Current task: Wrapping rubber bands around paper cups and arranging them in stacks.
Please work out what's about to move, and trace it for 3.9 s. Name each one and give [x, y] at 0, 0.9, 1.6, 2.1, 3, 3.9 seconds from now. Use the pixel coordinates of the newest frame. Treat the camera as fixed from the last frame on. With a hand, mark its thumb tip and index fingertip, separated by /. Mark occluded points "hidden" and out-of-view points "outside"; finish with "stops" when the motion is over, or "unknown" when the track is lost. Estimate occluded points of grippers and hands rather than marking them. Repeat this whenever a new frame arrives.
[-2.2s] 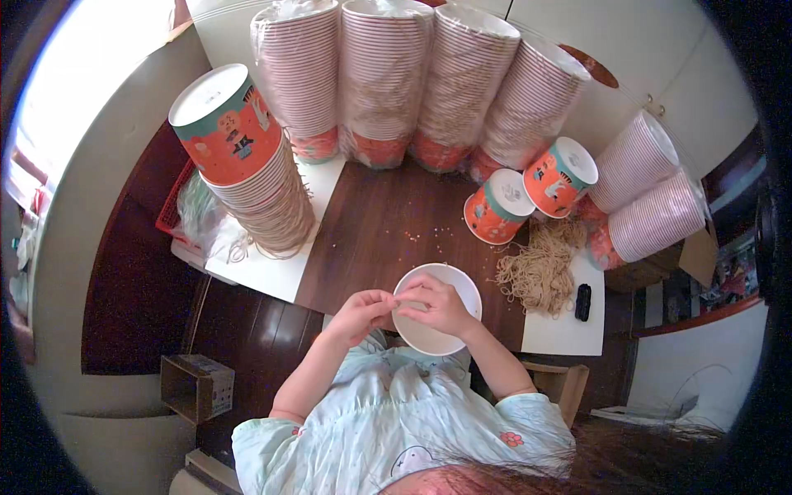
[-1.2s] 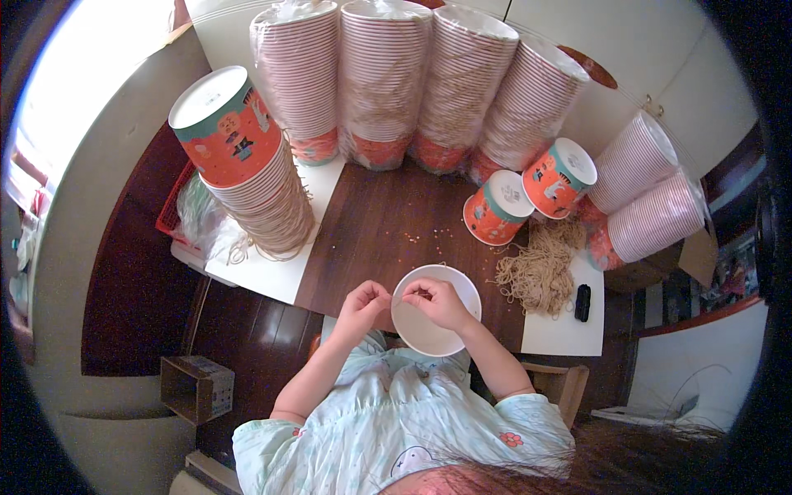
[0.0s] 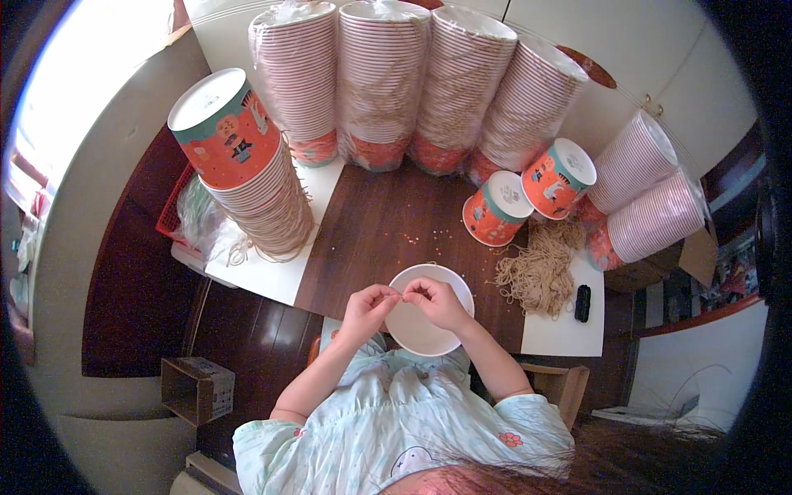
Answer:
piece of tan twine: [402, 297] [401, 296] [393, 299] [396, 299] [407, 308] [458, 326]
left hand: [395, 297]/[396, 297] [397, 302]/[394, 294] [382, 303]/[380, 298] [382, 305]/[377, 295] [375, 301]/[375, 299] [377, 310]/[376, 310]
right hand: [405, 297]/[404, 293] [406, 295]/[405, 295] [400, 291]/[407, 283] [405, 295]/[411, 286] [412, 306]/[421, 298] [472, 328]/[476, 321]

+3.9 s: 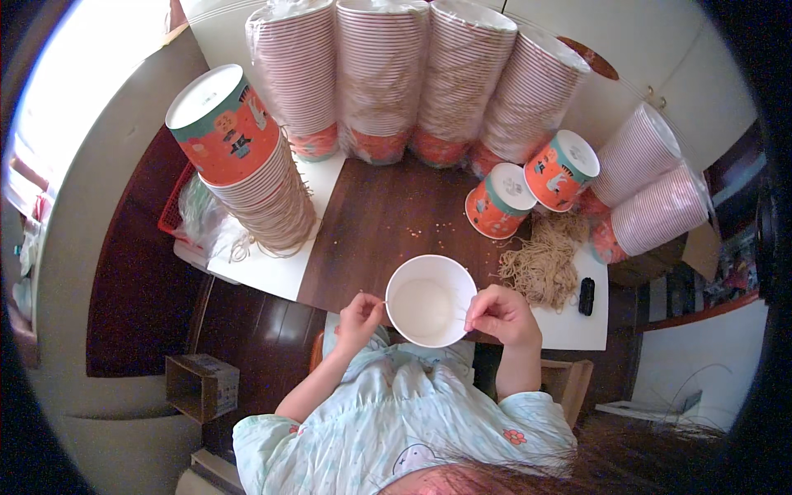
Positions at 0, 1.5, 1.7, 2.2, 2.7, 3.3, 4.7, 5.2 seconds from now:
orange Halloween paper bucket: [431, 301] [457, 273] [448, 282] [448, 284] [450, 289] [450, 289] [441, 285] [443, 285]
piece of tan twine: [460, 321] [451, 289] [485, 311] [479, 302] [480, 305] [480, 306] [462, 280] [468, 276]
left hand: [380, 304]/[379, 304] [417, 269]/[412, 263] [410, 293]/[405, 284] [412, 301]/[406, 294] [413, 304]/[408, 296] [414, 305]/[408, 297] [373, 300]/[374, 305] [408, 292]/[408, 286]
right hand: [475, 322]/[478, 315] [450, 297]/[447, 294] [433, 278]/[433, 272] [423, 285]/[424, 284] [423, 283]/[425, 284] [423, 285]/[424, 284] [419, 299]/[414, 291] [427, 290]/[421, 284]

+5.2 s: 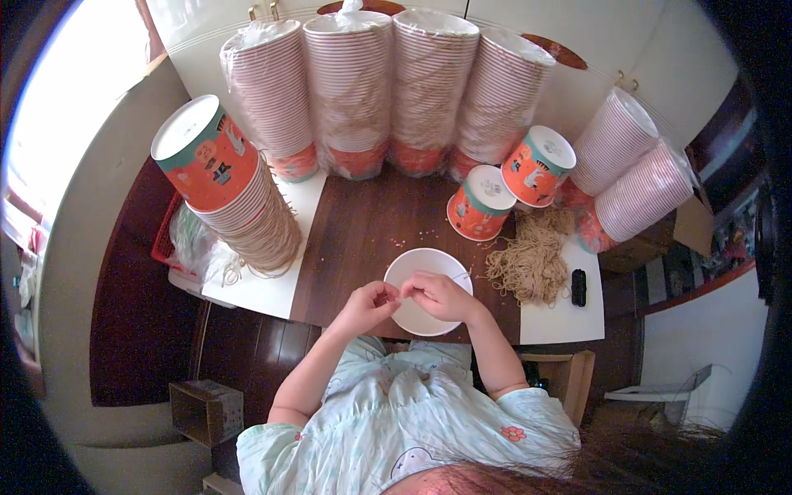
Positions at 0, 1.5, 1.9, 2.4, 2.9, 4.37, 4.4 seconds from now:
left hand: [395, 301]/[395, 295] [381, 297]/[378, 296] [382, 313]/[379, 304] [380, 307]/[380, 299] stops
right hand: [412, 297]/[406, 292] [388, 306]/[391, 293] [390, 301]/[397, 289] stops

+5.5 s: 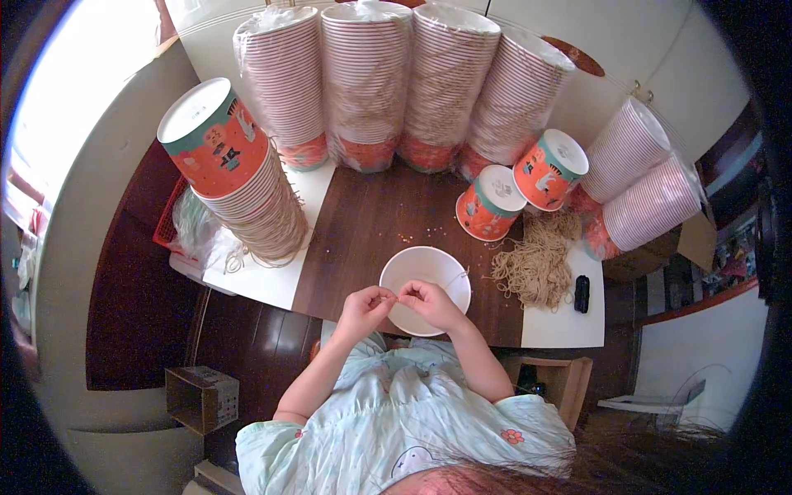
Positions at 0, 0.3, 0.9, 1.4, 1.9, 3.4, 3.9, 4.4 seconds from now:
orange Halloween paper bucket: [424, 290] [426, 291] [424, 289] [421, 290] [423, 290] [420, 272] [162, 70] [206, 128]
piece of tan twine: [450, 282] [450, 282] [450, 280] [411, 294] [407, 300] [446, 296] [206, 172] [235, 224]
left hand: [391, 300]/[392, 299] [390, 298]/[392, 298] [394, 304]/[389, 298] [379, 305]/[375, 301] [374, 306]/[375, 304] [373, 281]/[369, 285] [150, 140]/[143, 146] [175, 178]/[167, 165]
right hand: [400, 299]/[399, 299] [402, 300]/[401, 302] [397, 295]/[398, 291] [414, 290]/[419, 284] [404, 299]/[410, 291] [392, 335]/[401, 323] [240, 204]/[236, 197] [250, 237]/[251, 231]

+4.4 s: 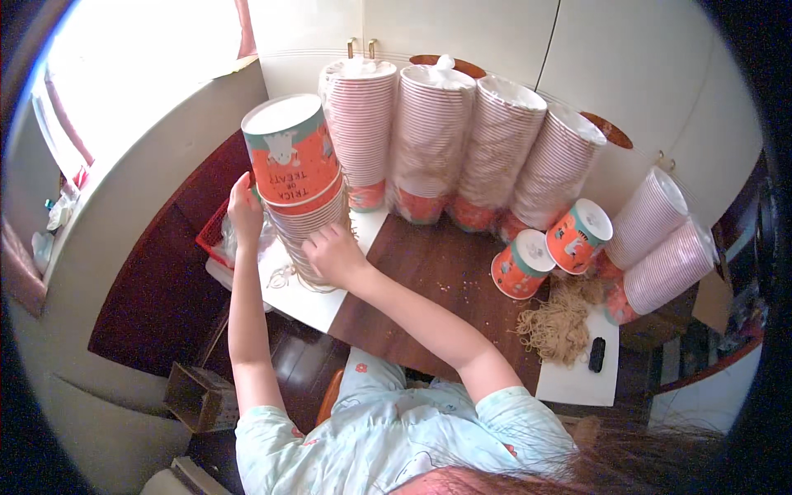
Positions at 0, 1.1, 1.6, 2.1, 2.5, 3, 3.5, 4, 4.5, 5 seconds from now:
orange Halloween paper bucket: [578, 236] [581, 238] [582, 237] [485, 294] [481, 303] [453, 334] [458, 359] [453, 374] [441, 361] [456, 345]
left hand: [252, 185]/[246, 172] [312, 189]/[293, 160] [367, 280]/[364, 260] [419, 297]/[422, 273] [417, 297]/[423, 283] [403, 286]/[406, 288] [427, 325]/[422, 317] [433, 338]/[427, 332] [420, 326]/[414, 322] [421, 325]/[415, 322]
right hand: [314, 255]/[316, 250] [591, 249]/[607, 233] [595, 250]/[603, 242] [541, 296]/[537, 288] [541, 312]/[541, 308] [507, 369]/[506, 354] [468, 322]/[460, 314] [444, 337]/[441, 333] [488, 303]/[485, 300] [528, 308]/[526, 305]

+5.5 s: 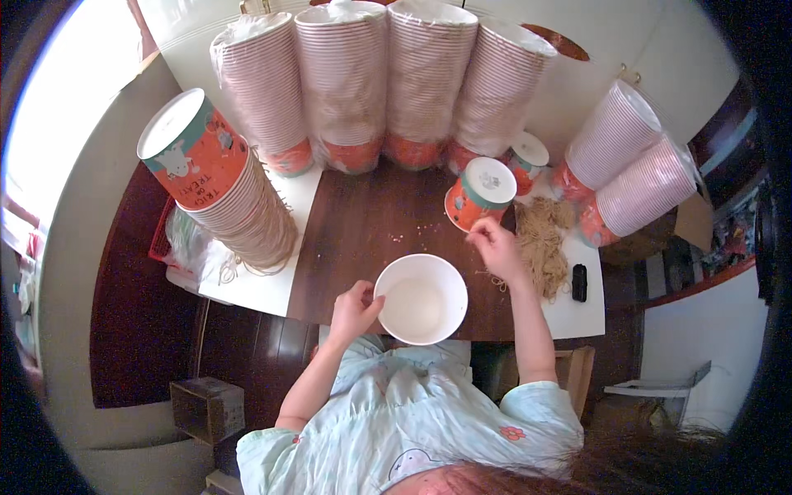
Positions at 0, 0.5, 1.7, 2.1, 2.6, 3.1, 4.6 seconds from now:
piece of tan twine: [476, 254] [457, 276] [456, 277] [455, 277] [454, 277] [389, 291] [379, 289]
left hand: [382, 297]/[372, 290] [384, 308]/[378, 294] [384, 309]/[378, 295] [374, 303]/[376, 294] [360, 300]/[363, 299] [366, 285]/[370, 283] [374, 292]/[371, 287]
right hand: [471, 237]/[471, 234] [392, 293]/[390, 290] [388, 296]/[391, 294] [384, 296]/[385, 293] [386, 302]/[387, 293] [401, 293]/[397, 282] [382, 296]/[383, 290]

